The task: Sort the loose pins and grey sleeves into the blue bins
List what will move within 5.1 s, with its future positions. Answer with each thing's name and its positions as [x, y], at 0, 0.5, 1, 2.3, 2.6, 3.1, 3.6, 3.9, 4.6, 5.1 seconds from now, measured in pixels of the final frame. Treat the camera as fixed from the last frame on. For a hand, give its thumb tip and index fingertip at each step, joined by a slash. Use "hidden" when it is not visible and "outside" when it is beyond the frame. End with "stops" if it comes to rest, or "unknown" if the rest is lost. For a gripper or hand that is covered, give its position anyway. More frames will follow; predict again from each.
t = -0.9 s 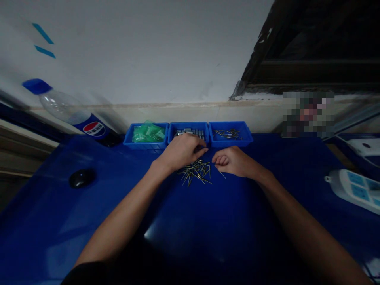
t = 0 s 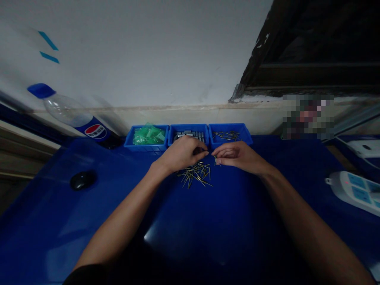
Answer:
thin metal pin: [216, 159] [215, 159] [215, 161] [213, 148] [221, 136] hidden hidden hidden hidden hidden
thin metal pin: hidden hidden hidden hidden hidden [209, 152] [211, 151] [218, 138] hidden hidden
thin metal pin: hidden hidden hidden hidden hidden hidden hidden hidden [206, 157] [212, 147]
left hand: [206, 153]/[208, 153] [205, 153]/[209, 153] [201, 156]/[204, 155] [204, 153]/[204, 154] [196, 155]/[194, 158] [203, 156]/[205, 157] [207, 154]/[208, 153] [201, 155]/[204, 154] [200, 154]/[206, 154] [206, 148]/[214, 140]
right hand: [216, 163]/[213, 157] [221, 153]/[220, 148] [220, 161]/[211, 159] [221, 150]/[219, 147] [227, 141]/[224, 132] [215, 159]/[212, 155] [217, 157]/[213, 151] [223, 143]/[223, 137] [224, 143]/[222, 141] [219, 151]/[216, 145]

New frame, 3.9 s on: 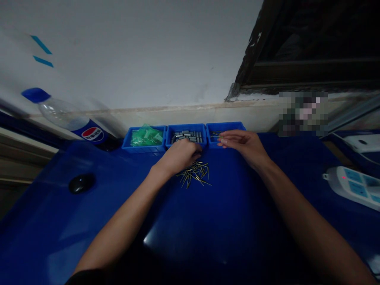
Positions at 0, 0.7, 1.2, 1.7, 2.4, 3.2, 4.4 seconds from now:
thin metal pin: hidden [205, 156] [209, 147] [211, 148] hidden hidden hidden
left hand: [199, 155]/[202, 154] [198, 154]/[204, 153] [204, 148]/[211, 140] [203, 153]/[210, 144] [201, 155]/[206, 157] [208, 152]/[209, 147] [205, 150]/[208, 149]
right hand: [221, 142]/[220, 136] [221, 142]/[219, 140] [217, 150]/[213, 144] [217, 146]/[216, 143] [223, 138]/[222, 136] [213, 152]/[212, 150] [218, 147]/[215, 145]

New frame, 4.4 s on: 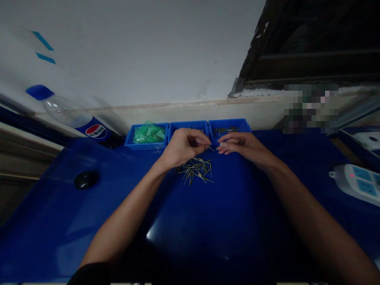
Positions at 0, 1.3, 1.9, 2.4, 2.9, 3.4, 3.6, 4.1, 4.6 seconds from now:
left hand: [208, 147]/[211, 146] [198, 160]/[206, 159] [208, 145]/[213, 142] [209, 147]/[211, 142] [202, 154]/[208, 150] [200, 156]/[205, 158] [202, 153]/[208, 155] [205, 148]/[207, 138] [206, 153]/[208, 144]
right hand: [221, 145]/[218, 142] [225, 136]/[225, 133] [220, 144]/[218, 142] [220, 147]/[217, 143] [226, 136]/[226, 132] [227, 136]/[226, 132] [227, 136]/[225, 133] [221, 147]/[216, 143] [214, 158]/[210, 154]

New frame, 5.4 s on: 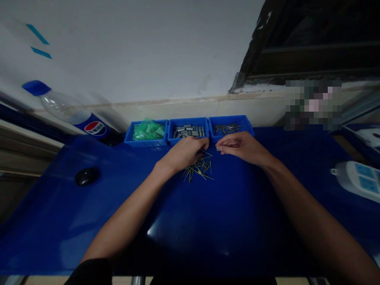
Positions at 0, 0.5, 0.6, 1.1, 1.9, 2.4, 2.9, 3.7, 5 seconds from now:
thin metal pin: [207, 153] [211, 153] [214, 150] [223, 127] hidden hidden hidden hidden hidden
left hand: [201, 152]/[208, 150] [203, 151]/[210, 150] [205, 151]/[212, 148] [200, 159]/[207, 157] [209, 146]/[211, 136] [208, 159]/[217, 154] [206, 157]/[210, 163] [211, 146]/[213, 139] [202, 159]/[212, 153]
right hand: [219, 150]/[216, 149] [217, 156]/[214, 152] [217, 155]/[214, 151] [227, 130]/[228, 123] [220, 148]/[216, 142] [228, 132]/[229, 124] [229, 131]/[228, 127] [222, 146]/[217, 142] [227, 133]/[226, 129]

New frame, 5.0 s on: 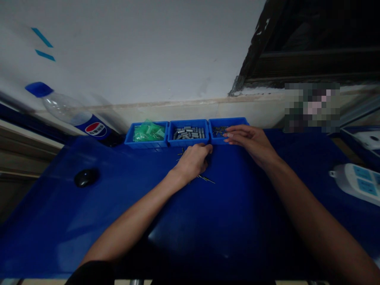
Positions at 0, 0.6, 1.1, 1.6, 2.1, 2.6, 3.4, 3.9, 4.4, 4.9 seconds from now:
thin metal pin: [209, 180] [209, 180] [209, 180] [209, 180] [210, 176] [213, 148] hidden hidden hidden hidden
thin metal pin: hidden hidden hidden hidden hidden hidden [205, 172] [210, 151] [214, 147] hidden
left hand: [202, 161]/[211, 155] [211, 143]/[212, 139] [211, 148]/[212, 141] [204, 172]/[213, 171] [205, 174]/[214, 177] [211, 152]/[215, 144] [201, 169]/[206, 173] [205, 152]/[209, 153] [211, 149]/[210, 147] [220, 161]/[217, 155]
right hand: [226, 135]/[226, 130] [220, 148]/[216, 143] [220, 146]/[219, 143] [230, 131]/[231, 125] [228, 133]/[228, 130] [222, 148]/[218, 144] [229, 131]/[229, 127] [226, 135]/[225, 132] [218, 149]/[216, 146] [225, 138]/[226, 131]

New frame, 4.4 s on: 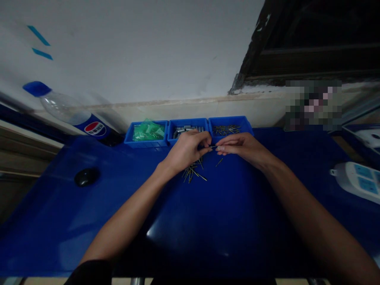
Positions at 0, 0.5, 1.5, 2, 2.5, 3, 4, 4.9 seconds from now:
thin metal pin: hidden [221, 175] hidden hidden [216, 146] hidden hidden hidden
left hand: [211, 148]/[210, 146] [220, 160]/[217, 154] [200, 173]/[210, 174] [207, 151]/[216, 150] [219, 143]/[207, 146] [214, 153]/[207, 152] [202, 151]/[213, 150] [204, 164]/[206, 156]
right hand: [218, 148]/[216, 145] [225, 137]/[225, 130] [229, 132]/[228, 128] [226, 137]/[224, 134] [219, 150]/[216, 145] [225, 136]/[226, 132] [226, 133]/[225, 130] [221, 140]/[221, 134]

